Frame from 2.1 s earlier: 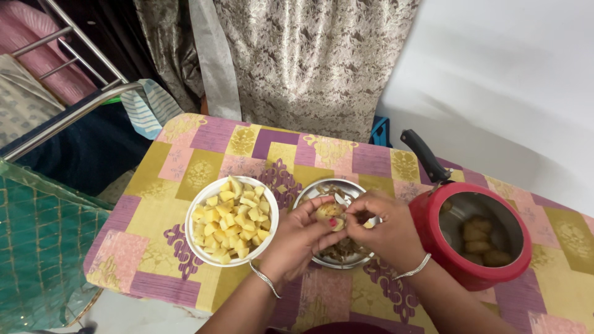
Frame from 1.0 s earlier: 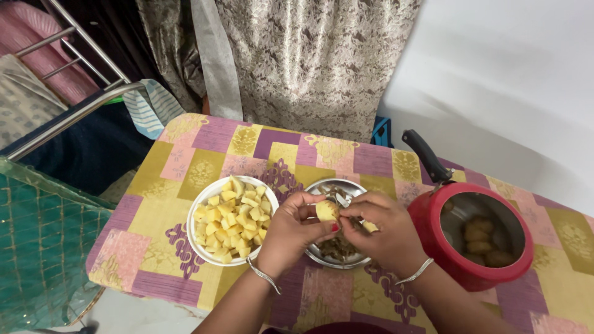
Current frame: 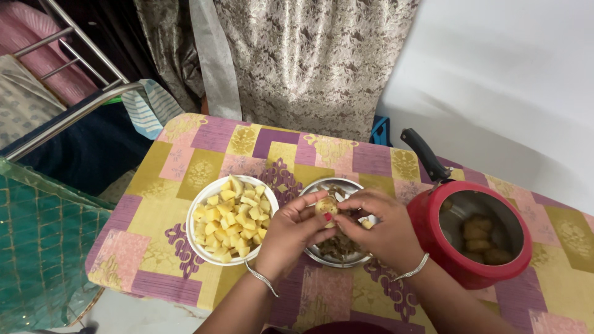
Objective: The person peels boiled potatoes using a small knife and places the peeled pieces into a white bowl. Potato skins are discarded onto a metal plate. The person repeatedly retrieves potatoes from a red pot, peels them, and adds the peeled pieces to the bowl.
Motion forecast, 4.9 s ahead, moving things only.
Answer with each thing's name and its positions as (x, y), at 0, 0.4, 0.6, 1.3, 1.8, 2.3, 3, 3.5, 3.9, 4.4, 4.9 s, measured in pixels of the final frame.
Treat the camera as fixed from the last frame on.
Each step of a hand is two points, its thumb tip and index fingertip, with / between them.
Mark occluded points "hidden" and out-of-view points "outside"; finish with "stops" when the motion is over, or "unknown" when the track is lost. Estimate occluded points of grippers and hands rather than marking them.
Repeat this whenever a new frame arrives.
boiled potato: (327, 209) (330, 217) (329, 218) (331, 220) (329, 215) (330, 219) (323, 218) (327, 216) (330, 213) (333, 217) (310, 211)
left hand: (325, 217)/(327, 193) (327, 216)/(331, 200) (322, 215)/(326, 201) (326, 216)/(332, 203) (321, 218)/(325, 203) (333, 234)/(333, 208) (329, 227)/(325, 204) (334, 226)/(331, 206) (321, 213)/(329, 198) (329, 222)/(333, 201) (311, 226)/(313, 202)
right hand: (340, 221)/(343, 206) (347, 214)/(349, 208) (356, 209)/(356, 206) (346, 221)/(349, 213) (362, 210)/(353, 206) (343, 222)/(345, 212) (335, 225)/(336, 213) (341, 217)/(340, 207) (360, 207)/(351, 204) (348, 213)/(347, 206) (363, 210)/(353, 194)

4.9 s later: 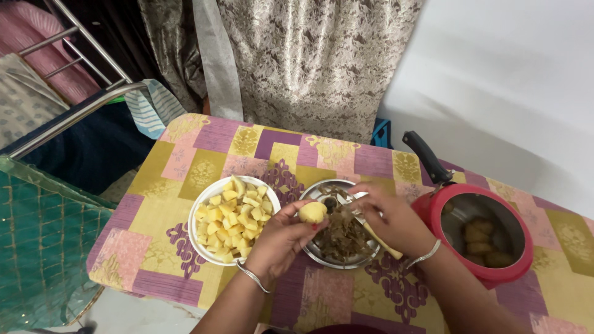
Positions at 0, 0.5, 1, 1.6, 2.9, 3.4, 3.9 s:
small knife with pale yellow handle: (368, 226) (364, 222) (361, 219) (356, 206) (353, 235) (367, 230) (296, 222)
boiled potato: (313, 212) (314, 216) (315, 215) (326, 215) (336, 227) (349, 226) (292, 231)
left hand: (314, 227)/(316, 203) (313, 220)/(313, 203) (311, 218)/(311, 201) (320, 217)/(325, 201) (329, 220)/(336, 212) (339, 228)/(345, 219) (281, 236)/(287, 225)
right hand: (365, 211)/(356, 196) (351, 224)/(348, 207) (370, 230)/(364, 211) (356, 218)/(354, 209) (347, 235)/(358, 252) (358, 235)/(358, 237) (300, 239)/(297, 234)

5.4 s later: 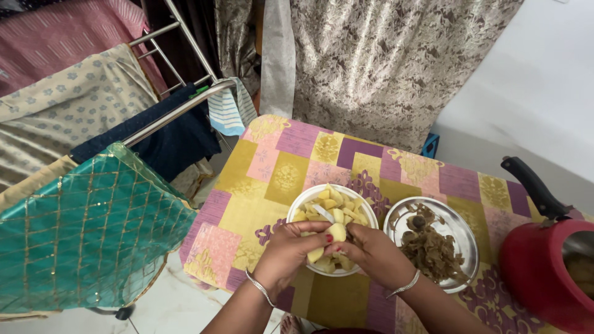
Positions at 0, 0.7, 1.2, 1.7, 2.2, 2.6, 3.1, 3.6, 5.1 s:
small knife with pale yellow handle: (338, 225) (360, 216) (359, 213) (356, 216) (344, 222) (345, 225) (343, 232) (340, 232) (371, 210)
boiled potato: (335, 233) (317, 232) (344, 221) (330, 218) (339, 224) (333, 229) (335, 225) (338, 228) (342, 216)
left hand: (326, 236)/(331, 228) (320, 214)/(325, 216) (331, 227)/(338, 214) (324, 222)/(329, 208) (327, 229)/(333, 223) (323, 230)/(330, 223) (320, 229)/(324, 221) (326, 234)/(329, 228) (319, 201)/(323, 196)
right hand: (338, 245)/(343, 244) (366, 216)/(370, 223) (347, 236)/(350, 228) (344, 244)/(350, 241) (342, 237)/(347, 249) (340, 242)/(348, 246) (340, 240)/(345, 254) (340, 241)/(354, 255) (361, 218)/(378, 219)

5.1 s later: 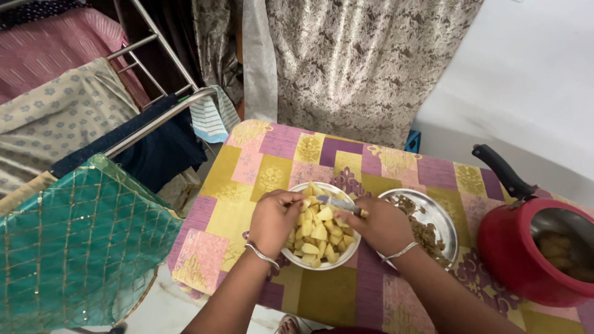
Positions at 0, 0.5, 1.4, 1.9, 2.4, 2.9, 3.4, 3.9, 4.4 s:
small knife with pale yellow handle: (350, 207) (427, 219) (446, 236) stops
left hand: (300, 201)/(303, 196) (341, 196)/(341, 186) (505, 219)/(503, 208) (525, 226)/(532, 215) (519, 227)/(524, 215) (520, 227)/(525, 214) (520, 228)/(527, 216) (521, 228)/(527, 216) (525, 230)/(532, 218)
right hand: (341, 216)/(359, 216) (430, 228)/(430, 215) (579, 245)/(572, 235) (534, 241)/(525, 225) (525, 233)/(526, 232) (516, 234)/(517, 227) (512, 239)/(515, 226) (515, 238)/(515, 235) (547, 247)/(543, 239)

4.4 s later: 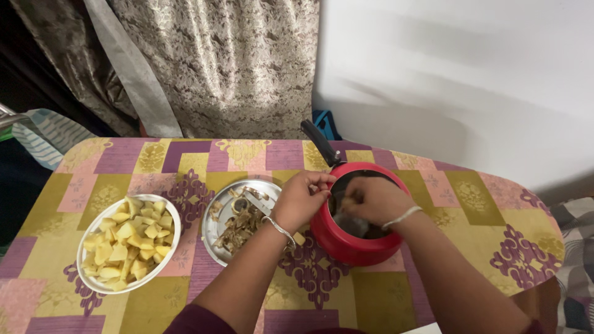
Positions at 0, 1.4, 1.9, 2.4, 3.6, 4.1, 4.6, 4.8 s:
small boiled potato: (349, 203) (231, 212) (217, 214) (207, 217) (213, 224) (208, 219) (211, 215) (211, 215)
left hand: (329, 194)/(334, 181) (230, 220)/(230, 197) (217, 223)/(225, 205) (200, 227)/(207, 199) (209, 228)/(214, 213) (193, 210)/(211, 209) (201, 212)/(215, 204) (201, 213)/(213, 202)
right hand: (346, 207)/(349, 199) (244, 212)/(245, 205) (226, 220)/(228, 213) (256, 206)/(259, 204) (240, 214)/(241, 209) (230, 218)/(228, 213) (208, 226)/(210, 211) (208, 227)/(209, 212)

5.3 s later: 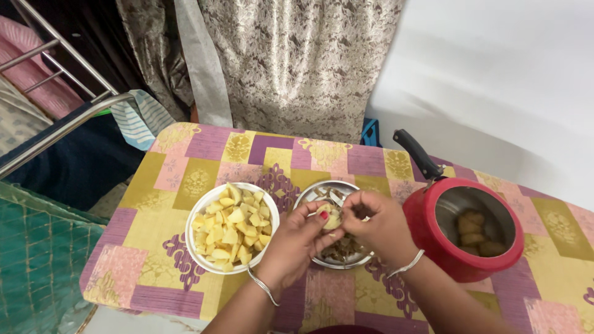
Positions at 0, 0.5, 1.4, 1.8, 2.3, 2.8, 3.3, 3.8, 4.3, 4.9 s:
small knife with pale yellow handle: (360, 219) (360, 219) (360, 219) (360, 219) (358, 219) (357, 218) (353, 201) (343, 211) (343, 232) (337, 212)
small boiled potato: (329, 216) (328, 214) (330, 215) (319, 215) (313, 215) (314, 217) (326, 214) (339, 219) (333, 222) (310, 221)
left hand: (324, 214)/(332, 207) (325, 218)/(330, 200) (325, 225)/(330, 204) (318, 220)/(324, 200) (309, 216)/(313, 205) (310, 217)/(313, 211) (322, 215)/(325, 209) (333, 223)/(337, 214) (328, 224)/(340, 209) (302, 223)/(307, 212)
right hand: (345, 216)/(346, 210) (346, 221)/(343, 207) (357, 204)/(357, 199) (357, 211)/(348, 208) (343, 224)/(343, 203) (366, 233)/(365, 214) (365, 214)/(357, 207) (344, 232)/(338, 230) (344, 227)/(352, 252) (329, 228)/(330, 222)

